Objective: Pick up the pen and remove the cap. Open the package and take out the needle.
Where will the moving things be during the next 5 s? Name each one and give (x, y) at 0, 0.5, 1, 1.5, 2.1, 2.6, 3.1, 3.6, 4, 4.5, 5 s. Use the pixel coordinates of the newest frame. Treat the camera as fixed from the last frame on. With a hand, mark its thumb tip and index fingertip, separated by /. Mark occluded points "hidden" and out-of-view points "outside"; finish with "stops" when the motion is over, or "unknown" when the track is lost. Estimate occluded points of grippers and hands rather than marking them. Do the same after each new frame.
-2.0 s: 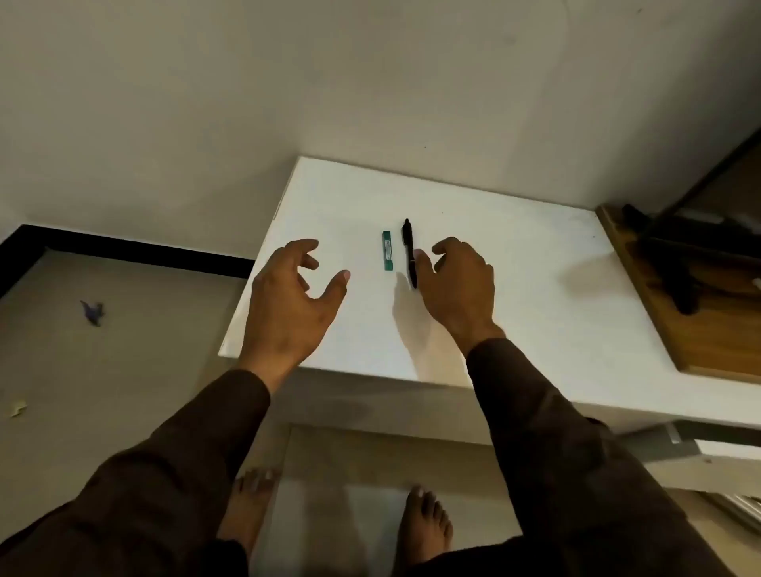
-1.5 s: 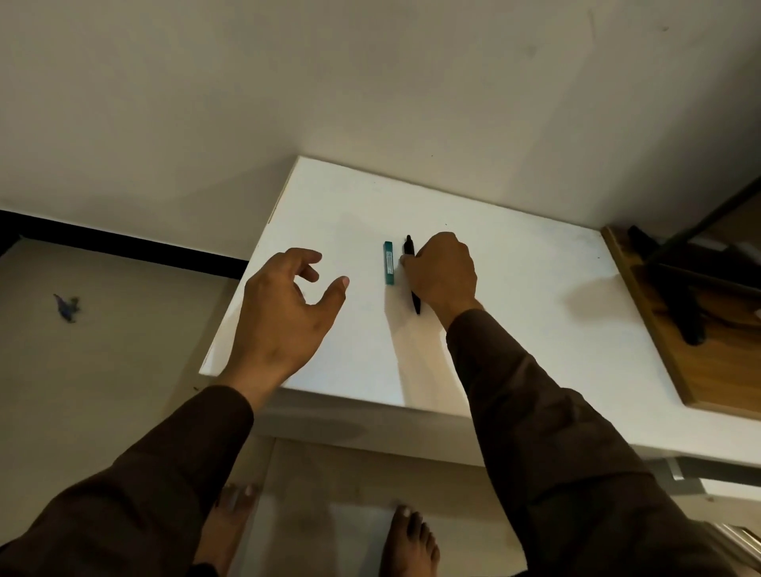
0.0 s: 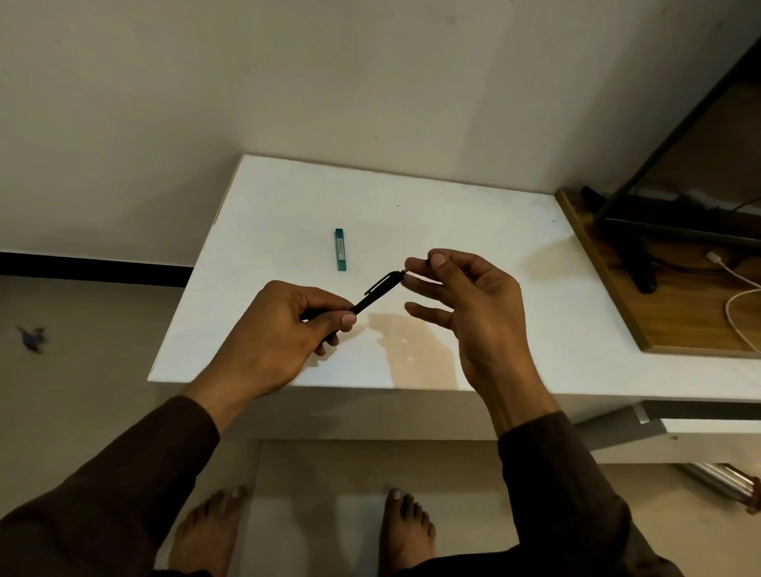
black mechanical pencil: (359, 307) (348, 302) (349, 300) (355, 310) (355, 309) (346, 303) (345, 306) (348, 301) (395, 297) (418, 306) (418, 305)
small black pencil cap: (430, 258) (455, 281) (477, 301) stops
tiny pencil eraser: (404, 271) (384, 253) (372, 243) (380, 257) hidden hidden hidden (481, 313) stops
left hand: (347, 314)/(358, 312) (346, 307)/(350, 308) (350, 305)/(354, 304) (358, 315)/(356, 313) (355, 313)/(360, 315) (344, 313)/(346, 311) (342, 315)/(344, 313) (349, 305)/(358, 304) (359, 310)/(355, 295) (324, 297)/(319, 295) (359, 242)/(329, 252)
right hand: (440, 260)/(429, 258) (480, 292)/(475, 300) (381, 270)/(378, 274) (389, 257)/(381, 255) (413, 247)/(404, 252) (486, 298)/(479, 298) (486, 304)/(486, 299) (351, 291)/(351, 295) (395, 281)/(395, 289) (419, 286)/(426, 309) (440, 260)/(442, 271)

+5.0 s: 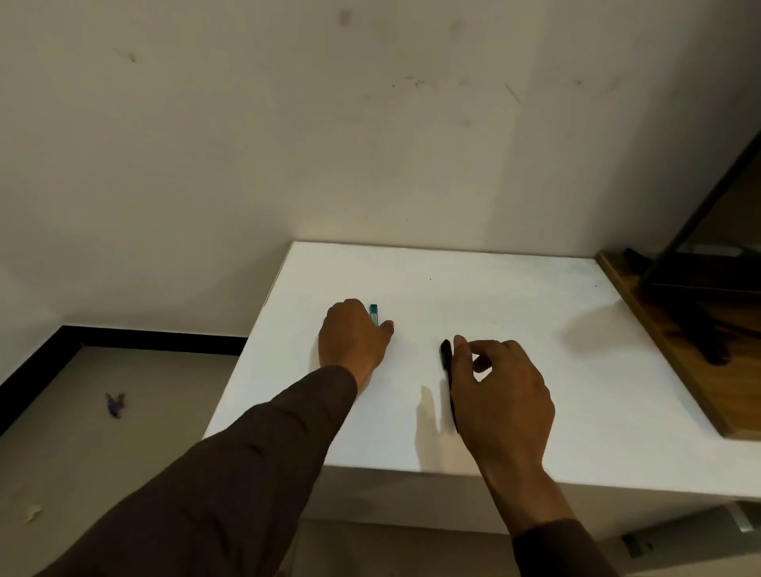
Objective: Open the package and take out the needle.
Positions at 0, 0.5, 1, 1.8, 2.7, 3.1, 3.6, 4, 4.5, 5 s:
translucent teal lead case: (375, 321) (386, 351) (378, 397) (377, 395) (352, 388) (365, 392) (395, 379) (391, 379) stops
teal lead case cap: (373, 308) (397, 332) (393, 369) (421, 359) hidden hidden (388, 401) stops
left hand: (390, 318)/(364, 327) (392, 347)/(380, 358) (381, 395)/(383, 390) (382, 394)/(382, 391) (360, 385)/(360, 380) (369, 388)/(371, 386) (362, 380)/(373, 379) (361, 388)/(375, 381) (364, 392)/(378, 385) (364, 394)/(378, 386)
right hand: (465, 337)/(470, 347) (421, 343)/(412, 354) (388, 376)/(383, 369) (434, 355)/(424, 360) (402, 395)/(400, 394) (377, 373)/(368, 376) (387, 374)/(380, 366) (391, 375)/(376, 364) (394, 375)/(378, 365) (401, 381)/(376, 367)

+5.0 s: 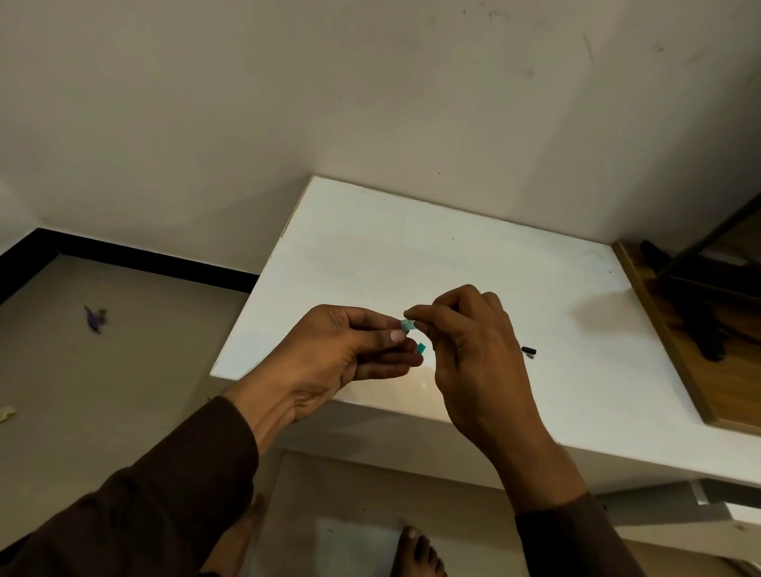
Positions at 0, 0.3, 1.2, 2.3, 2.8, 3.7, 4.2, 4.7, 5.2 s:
translucent teal lead case: (423, 326) (424, 323) (422, 320) (422, 327) (437, 321) (390, 308) (404, 321) (403, 323) (400, 329)
teal lead case cap: (421, 349) (421, 349) (421, 349) (421, 349) (421, 349) (432, 312) (438, 292) (432, 302) (427, 316)
thin needle-like pencil lead: hidden hidden hidden (404, 308) (401, 309) (402, 342) (408, 356) (404, 355) (399, 359)
left hand: (401, 337)/(411, 332) (402, 333)/(411, 330) (400, 330)/(408, 328) (388, 299)/(395, 303) (379, 294)/(384, 299) (388, 317)/(391, 324) (398, 332)/(400, 338) (397, 334)/(396, 339) (394, 337)/(392, 344)
right hand: (433, 331)/(411, 313) (429, 326)/(412, 308) (440, 335)/(415, 309) (422, 329)/(416, 314) (444, 316)/(439, 307) (424, 338)/(420, 336) (452, 288)/(436, 286) (444, 296)/(431, 301) (436, 308)/(424, 316)

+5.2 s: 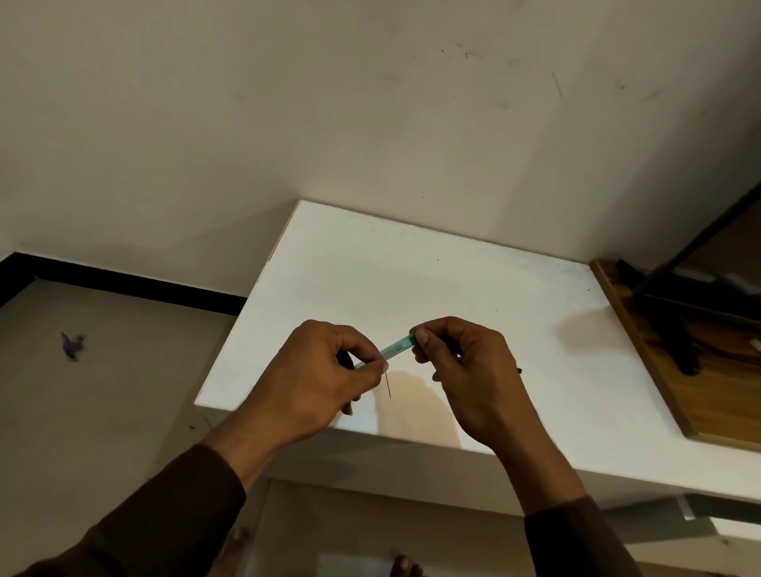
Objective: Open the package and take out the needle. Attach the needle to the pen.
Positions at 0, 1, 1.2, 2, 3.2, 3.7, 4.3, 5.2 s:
black mechanical pencil: (452, 357) (452, 357) (452, 357) (452, 357) (460, 356) (421, 346) stops
translucent teal lead case: (388, 352) (371, 325) (373, 322) (346, 329) (352, 327) stops
teal lead case cap: (414, 339) (385, 304) (388, 300) (355, 311) stops
thin needle-like pencil lead: (388, 383) (374, 356) (380, 366) (430, 338) (521, 353) (492, 305) (489, 303) (475, 309)
left hand: (382, 360)/(380, 367) (367, 336)/(369, 348) (367, 336)/(371, 344) (337, 329)/(341, 339) (462, 354)/(448, 369) (419, 349)/(423, 352) (419, 346)/(421, 353) (418, 346)/(424, 346)
right hand: (423, 331)/(411, 339) (378, 349)/(376, 358) (378, 354)/(377, 364) (431, 343)/(426, 349) (534, 343)/(544, 334) (504, 303)/(515, 296) (500, 301)/(513, 295) (488, 304)/(491, 298)

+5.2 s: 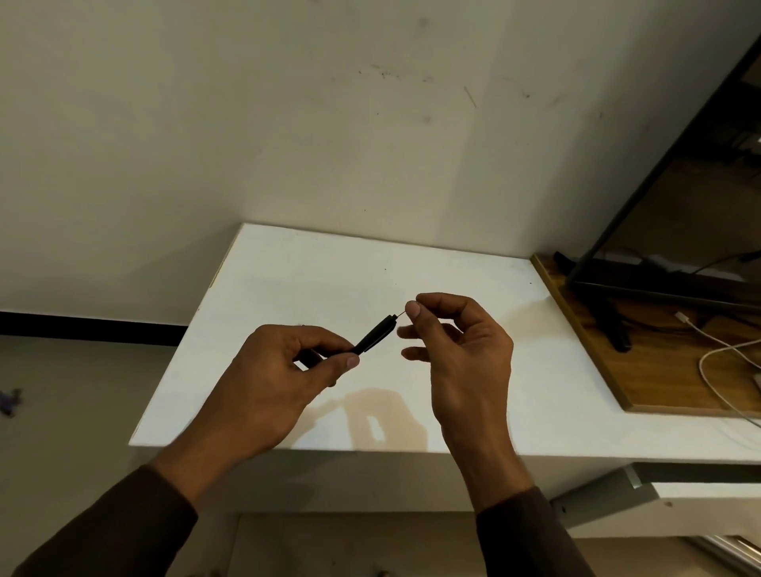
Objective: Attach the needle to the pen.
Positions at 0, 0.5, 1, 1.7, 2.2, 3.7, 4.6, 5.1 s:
black mechanical pencil: (353, 352) (354, 352) (352, 354) (345, 360) (342, 355) (344, 361) stops
tiny pencil eraser: hidden hidden hidden hidden (447, 325) (394, 328) stops
right hand: (414, 307)/(417, 301) (407, 307)/(408, 306) (408, 317)/(397, 307) (465, 364)/(466, 371) (454, 324)/(447, 322) (400, 321)/(397, 329) (391, 341)/(387, 344) (435, 317)/(421, 329)

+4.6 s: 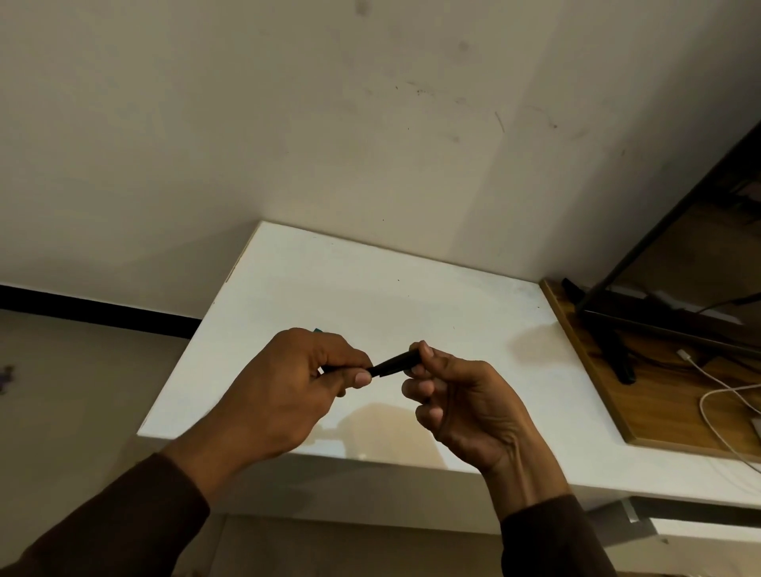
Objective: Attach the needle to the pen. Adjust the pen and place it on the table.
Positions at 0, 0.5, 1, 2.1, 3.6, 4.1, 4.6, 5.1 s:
black mechanical pencil: (364, 374) (360, 369) (358, 373) (357, 365) (378, 353) (447, 342) (453, 342) (456, 344)
small black pencil cap: hidden hidden hidden (411, 334) (430, 319) (502, 313) (509, 317) (512, 317)
left hand: (363, 369)/(372, 375) (358, 368)/(370, 366) (357, 371)/(367, 370) (353, 363)/(365, 357) (366, 345)/(375, 349) (334, 331)/(337, 355) (340, 340)/(344, 361) (340, 343)/(344, 364)
right hand: (413, 354)/(409, 357) (455, 335)/(438, 345) (473, 381)/(476, 379) (418, 336)/(412, 326) (390, 329)/(362, 340) (508, 303)/(464, 338) (511, 308)/(474, 340) (513, 307)/(480, 341)

